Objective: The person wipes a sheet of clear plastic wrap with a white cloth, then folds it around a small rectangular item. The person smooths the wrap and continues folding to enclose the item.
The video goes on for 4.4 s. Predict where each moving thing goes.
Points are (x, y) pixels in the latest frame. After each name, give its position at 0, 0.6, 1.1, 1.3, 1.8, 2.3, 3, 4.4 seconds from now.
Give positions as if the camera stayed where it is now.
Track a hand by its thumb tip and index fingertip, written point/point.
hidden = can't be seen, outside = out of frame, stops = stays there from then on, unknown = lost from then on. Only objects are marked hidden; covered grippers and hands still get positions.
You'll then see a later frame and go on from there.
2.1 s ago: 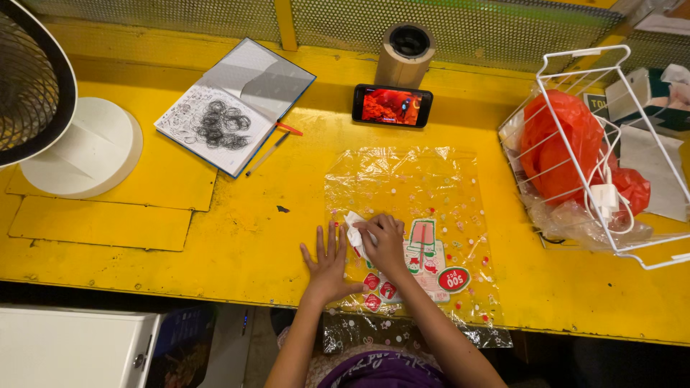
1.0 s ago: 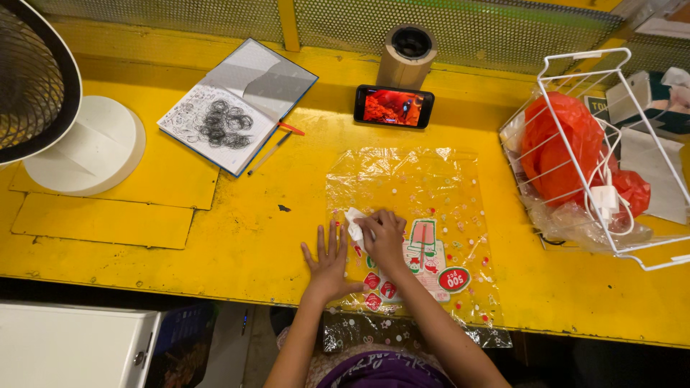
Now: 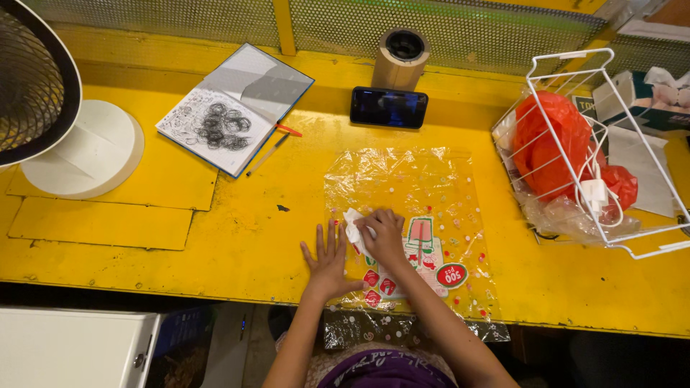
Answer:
crumpled white cloth: (355, 228) (355, 195) (379, 195) (380, 199) (379, 194) (403, 196) (466, 203) (404, 241)
left hand: (366, 291)/(339, 226) (368, 291)/(340, 226) (368, 292)/(340, 227) (361, 260)/(337, 220) (380, 214)/(365, 187) (380, 215)/(365, 188) (380, 214)/(365, 188) (394, 230)/(364, 186)
right hand: (360, 227)/(357, 224) (361, 193)/(358, 191) (382, 190)/(381, 185) (384, 195)/(382, 193) (384, 193)/(383, 189) (408, 194)/(407, 190) (472, 204)/(472, 199) (409, 243)/(407, 237)

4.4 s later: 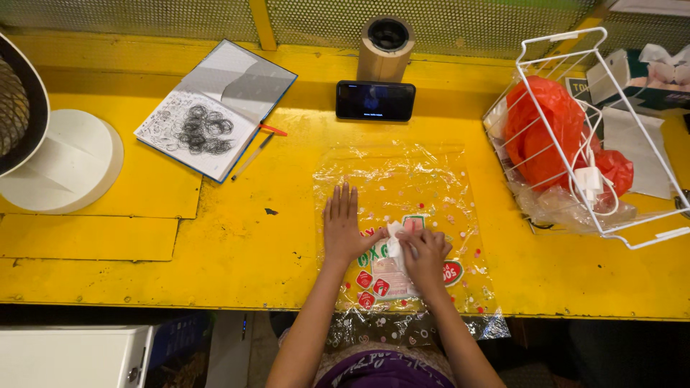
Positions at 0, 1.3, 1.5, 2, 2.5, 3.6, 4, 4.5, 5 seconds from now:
clear printed plastic bag: (400, 238) (397, 238) (398, 236) (398, 238) (398, 237) (396, 237) (397, 236) (396, 236) (392, 220)
crumpled white cloth: (396, 241) (393, 257) (418, 246) (427, 249) (444, 248) (463, 254) (417, 266) (454, 260) (397, 268)
left hand: (385, 231)/(351, 188) (388, 265)/(376, 234) (388, 265)/(377, 234) (387, 265)/(376, 235) (387, 264)/(377, 234) (393, 269)/(377, 235) (393, 268)/(376, 234) (392, 268)/(376, 233) (376, 249)/(369, 223)
right hand: (401, 243)/(398, 237) (399, 258)/(393, 247) (425, 249)/(420, 241) (433, 249)/(429, 241) (451, 249)/(446, 241) (469, 257)/(465, 249) (424, 266)/(420, 258) (459, 260)/(456, 251) (407, 268)/(402, 259)

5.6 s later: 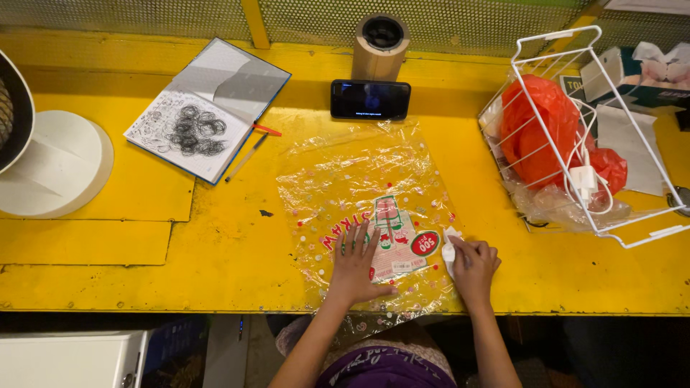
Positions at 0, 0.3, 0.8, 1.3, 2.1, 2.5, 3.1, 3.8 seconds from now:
crumpled white cloth: (450, 250) (415, 264) (450, 261) (393, 277) (411, 260) (398, 260) (403, 264) (440, 243)
right hand: (454, 249)/(449, 239) (423, 264)/(419, 253) (457, 261)/(453, 252) (398, 281)/(392, 270) (417, 260)/(414, 252) (405, 260)/(398, 251) (411, 264)/(403, 255) (446, 243)/(442, 233)

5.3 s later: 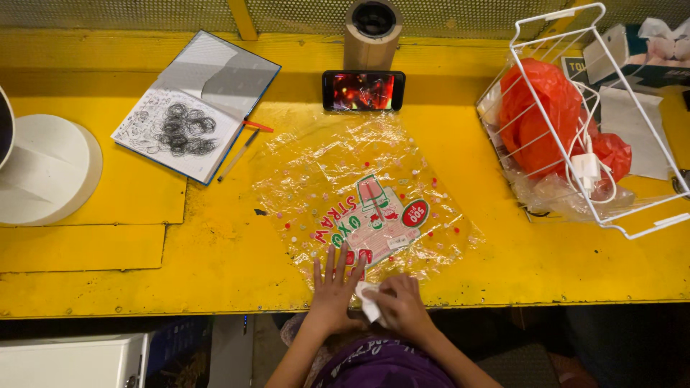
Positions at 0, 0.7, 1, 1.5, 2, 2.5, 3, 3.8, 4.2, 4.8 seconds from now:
clear printed plastic bag: (361, 207) (359, 208) (358, 215) (301, 227) (371, 206) (312, 215) (290, 212) (359, 193) (367, 190) (366, 192)
crumpled white cloth: (369, 301) (477, 238) (504, 234) stops
left hand: (362, 324)/(362, 255) (366, 322)/(364, 257) (360, 311)/(354, 266) (332, 320)/(333, 297) (352, 296)/(329, 270) (254, 276)/(255, 273) (318, 322)/(300, 273) (287, 279)/(293, 270) (286, 258)/(285, 257) (304, 262)/(312, 236)
right hand: (375, 305)/(364, 293) (484, 237)/(482, 228) (519, 235)/(527, 222) (381, 292)/(365, 274) (394, 277)/(375, 273) (354, 314)/(345, 344) (356, 310)/(343, 265) (441, 267)/(433, 261) (449, 239)/(451, 248) (443, 241)/(452, 245)

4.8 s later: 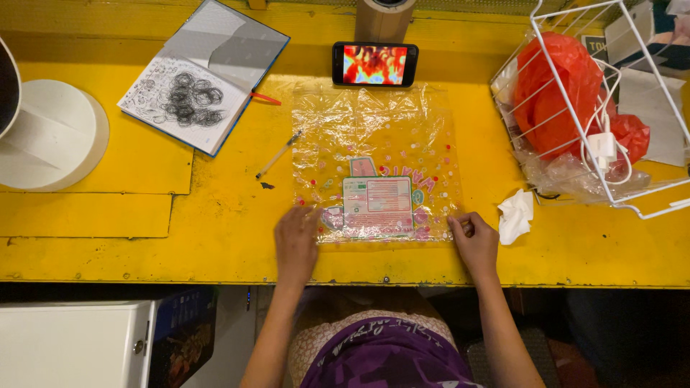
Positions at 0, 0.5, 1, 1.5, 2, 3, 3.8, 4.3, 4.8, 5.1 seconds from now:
left hand: (310, 234)/(319, 208) (346, 234)/(327, 204) (354, 237)/(320, 202) (356, 237)/(322, 201) (352, 235)/(321, 199) (296, 240)/(304, 223) (296, 213)/(293, 215) (296, 213)/(290, 215) (318, 215)/(317, 190) (348, 207)/(321, 179)
right hand: (451, 219)/(460, 223) (459, 213)/(463, 220) (456, 215)/(465, 213) (460, 218)/(462, 212) (351, 264)/(357, 227) (445, 242)/(438, 221) (453, 200)/(457, 196) (451, 192)/(459, 200) stops

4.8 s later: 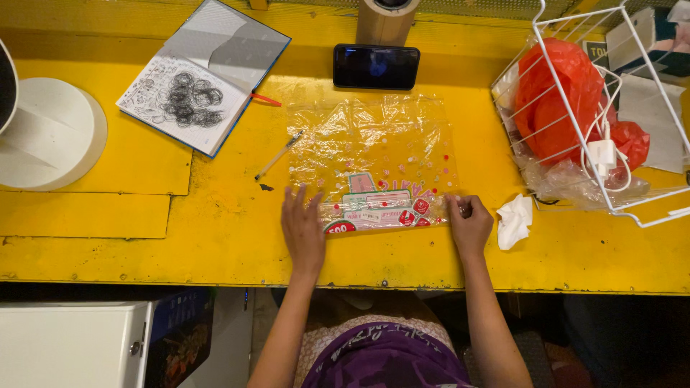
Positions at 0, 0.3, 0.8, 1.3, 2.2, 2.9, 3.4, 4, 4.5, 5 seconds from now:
left hand: (318, 219)/(318, 194) (348, 211)/(322, 183) (355, 215)/(321, 185) (355, 214)/(324, 182) (324, 242)/(311, 206) (300, 211)/(298, 202) (300, 207)/(293, 209) (299, 202)/(292, 208) (344, 205)/(341, 181) (347, 211)/(339, 181)
right hand: (449, 197)/(460, 206) (452, 195)/(461, 204) (454, 196)/(475, 186) (373, 224)/(386, 191) (439, 229)/(443, 207) (452, 220)/(458, 189) (457, 199)/(462, 192) (460, 182)/(464, 188) (461, 183)/(465, 188) (458, 181)/(466, 182)

